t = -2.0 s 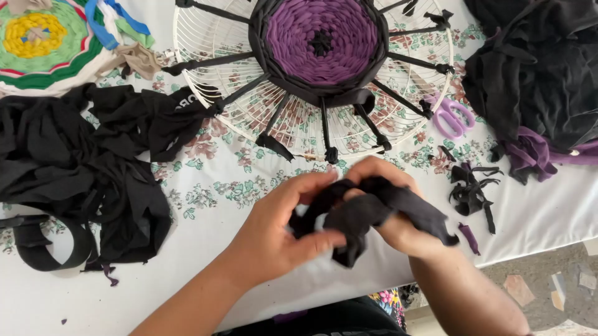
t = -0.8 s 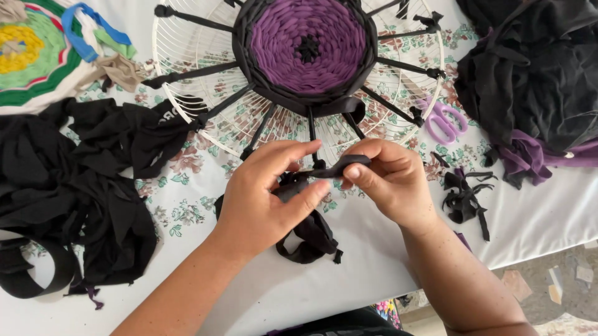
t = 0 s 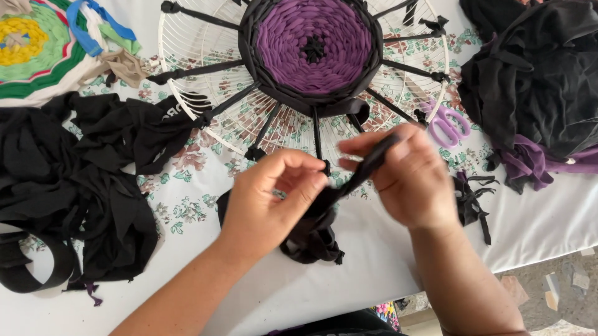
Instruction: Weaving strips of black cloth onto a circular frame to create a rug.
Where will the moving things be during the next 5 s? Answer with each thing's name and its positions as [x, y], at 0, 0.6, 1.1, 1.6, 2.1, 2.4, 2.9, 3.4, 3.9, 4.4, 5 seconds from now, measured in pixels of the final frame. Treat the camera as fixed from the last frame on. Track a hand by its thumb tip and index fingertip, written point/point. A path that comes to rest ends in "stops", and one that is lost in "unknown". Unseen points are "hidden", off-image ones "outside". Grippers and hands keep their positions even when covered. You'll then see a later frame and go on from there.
long black cloth strip: [322, 207] [371, 241] [347, 225] [371, 240] [375, 235] [358, 220] [352, 225] [350, 220] [355, 225] [360, 217] [361, 211]
lilac-handled scissors: [437, 116] [437, 116] [437, 116] [437, 116] [437, 116] [437, 116] [437, 116] [437, 116] [441, 115] [399, 85] [375, 66]
left hand: [323, 180]/[318, 172] [302, 225]/[313, 214] [256, 217]/[247, 212] [265, 274]/[272, 278] [352, 238]/[356, 227] [338, 185]/[340, 176] [276, 131]/[268, 131] [280, 141]/[286, 109] [286, 144]/[281, 138] [311, 98]/[310, 93] [310, 120]/[318, 115]
right hand: [397, 141]/[390, 136] [366, 199]/[361, 195] [398, 204]/[388, 198] [414, 173]/[405, 129] [426, 129]/[413, 120] [379, 116]/[387, 107] [324, 127]/[326, 147] [453, 76]/[452, 93] [434, 119]/[446, 127] [366, 117]/[373, 95] [341, 124]/[348, 128]

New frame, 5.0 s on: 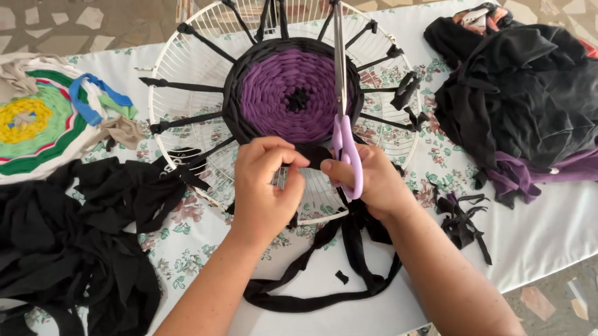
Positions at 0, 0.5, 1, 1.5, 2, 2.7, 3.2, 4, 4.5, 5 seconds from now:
lilac-handled scissors: [343, 121] [354, 117] [347, 120] [339, 127] [331, 143] [321, 158] [322, 161] [306, 68] [448, 74] [405, 123]
left hand: [294, 169]/[299, 165] [302, 160]/[306, 155] [309, 167]/[311, 160] [309, 167]/[311, 162] [279, 140]/[282, 136] [281, 143]/[280, 140] [278, 142]/[276, 139] [278, 151]/[275, 132] [285, 152]/[285, 146] [292, 157]/[287, 158]
right hand: [324, 166]/[331, 169] [332, 159]/[325, 151] [326, 161]/[323, 159] [319, 173]/[319, 167] [333, 184]/[356, 151] [329, 192]/[359, 178] [327, 194]/[353, 179] [328, 102]/[341, 83] [441, 92]/[456, 100] [423, 124]/[425, 114]

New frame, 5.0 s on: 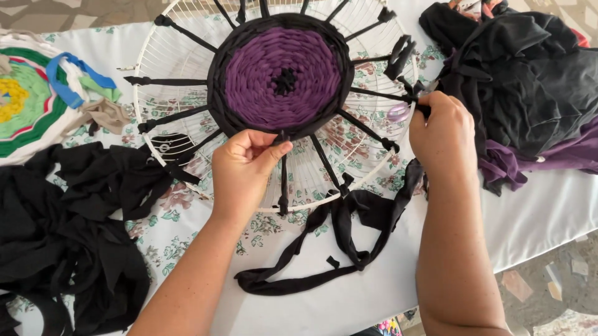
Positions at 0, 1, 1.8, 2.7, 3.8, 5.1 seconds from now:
lilac-handled scissors: [402, 110] [400, 125] stops
left hand: [287, 144]/[281, 144] [306, 155]/[303, 149] [292, 147]/[275, 148] [299, 150]/[294, 148] [305, 166]/[303, 160] [307, 158]/[299, 157]
right hand: [420, 111]/[422, 101] [323, 136]/[310, 131] [311, 151]/[313, 148] [314, 148]/[311, 141] [315, 159]/[308, 147] [326, 154]/[317, 159]

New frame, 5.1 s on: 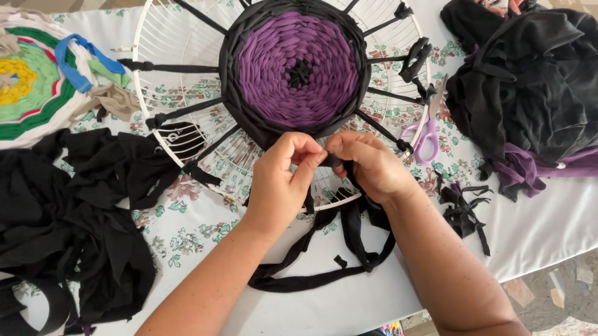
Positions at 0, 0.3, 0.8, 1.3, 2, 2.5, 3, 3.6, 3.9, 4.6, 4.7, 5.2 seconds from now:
long black cloth strip: [351, 231] [352, 230] [351, 229] [352, 229] [348, 206] [318, 129] [305, 200] [325, 213] [326, 201] [328, 204] stops
left hand: [322, 153]/[314, 151] [321, 149]/[321, 139] [321, 147]/[316, 144] [307, 136]/[311, 146] [322, 147]/[325, 141] [181, 111]/[204, 106] [271, 123]/[281, 131] [335, 161]/[348, 136] [331, 164]/[325, 166] [328, 155]/[320, 145] [331, 155]/[328, 144] [335, 161]/[339, 143]
right hand: [341, 150]/[331, 154] [334, 138]/[325, 150] [332, 135]/[320, 152] [327, 136]/[327, 130] [369, 121]/[373, 116] [431, 129]/[416, 110] [389, 195]/[361, 185] [367, 197]/[363, 184] [349, 147]/[351, 107] [349, 143]/[352, 116] [352, 141]/[352, 114] [357, 138]/[358, 110]

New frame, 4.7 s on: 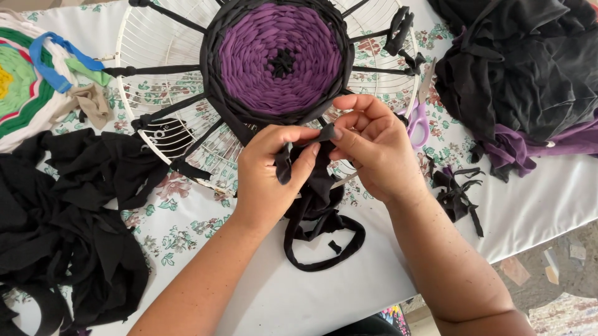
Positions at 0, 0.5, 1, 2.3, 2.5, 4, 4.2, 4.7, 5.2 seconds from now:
long black cloth strip: [318, 196] [320, 195] [318, 194] [315, 192] [314, 193] [289, 183] [287, 184] [289, 184] [291, 188]
lilac-handled scissors: [420, 110] [420, 110] [420, 110] [430, 105] [419, 115] [318, 180] [317, 180] [320, 187] [334, 186]
left hand: [316, 147]/[313, 135] [321, 152]/[324, 134] [321, 149]/[323, 139] [301, 133]/[286, 134] [302, 135]/[304, 123] [271, 115]/[257, 87] [278, 121]/[265, 89] [273, 115]/[256, 81] [291, 130]/[269, 88]
right hand: [337, 131]/[337, 104] [342, 128]/[342, 99] [337, 130]/[343, 97] [412, 123]/[425, 132] [416, 131]/[426, 132] [332, 219]/[337, 204] [328, 222]/[335, 207] [332, 225]/[342, 216] [345, 225]/[357, 215]

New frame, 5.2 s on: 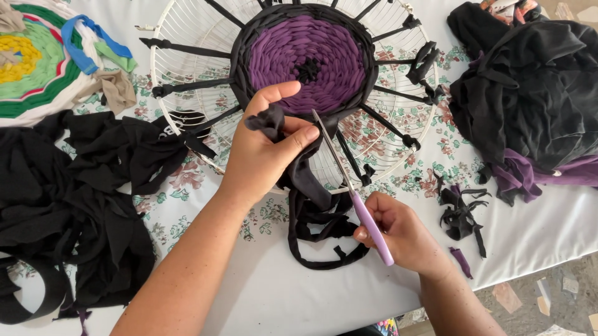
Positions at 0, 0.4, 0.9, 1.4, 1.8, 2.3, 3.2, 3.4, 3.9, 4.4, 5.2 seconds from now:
long black cloth strip: [308, 189] [309, 191] [323, 195] [321, 191] [320, 191] [313, 185] [316, 184] [315, 184] [316, 185] [314, 187] [314, 191]
lilac-handled scissors: [352, 191] [354, 189] [365, 100] [392, 63] [385, 75] [350, 183] [347, 182] [351, 182] [354, 182] [349, 183] [350, 187]
left hand: [315, 133]/[297, 91] [318, 138]/[298, 96] [330, 142]/[311, 99] [325, 157]/[332, 137] [331, 142]/[328, 134] [301, 111]/[304, 109] [319, 131]/[316, 114] [320, 134]/[315, 116] [316, 128]/[314, 119] [321, 135]/[310, 111] [317, 127]/[317, 137]
right hand: [354, 232]/[366, 223] [355, 226]/[370, 222] [332, 157]/[345, 138] [354, 125]/[367, 99] [347, 128]/[364, 103] [343, 224]/[359, 206] [341, 223]/[364, 210] [342, 223]/[370, 205] [343, 216]/[377, 208] [339, 219]/[370, 209] [342, 220]/[370, 216]

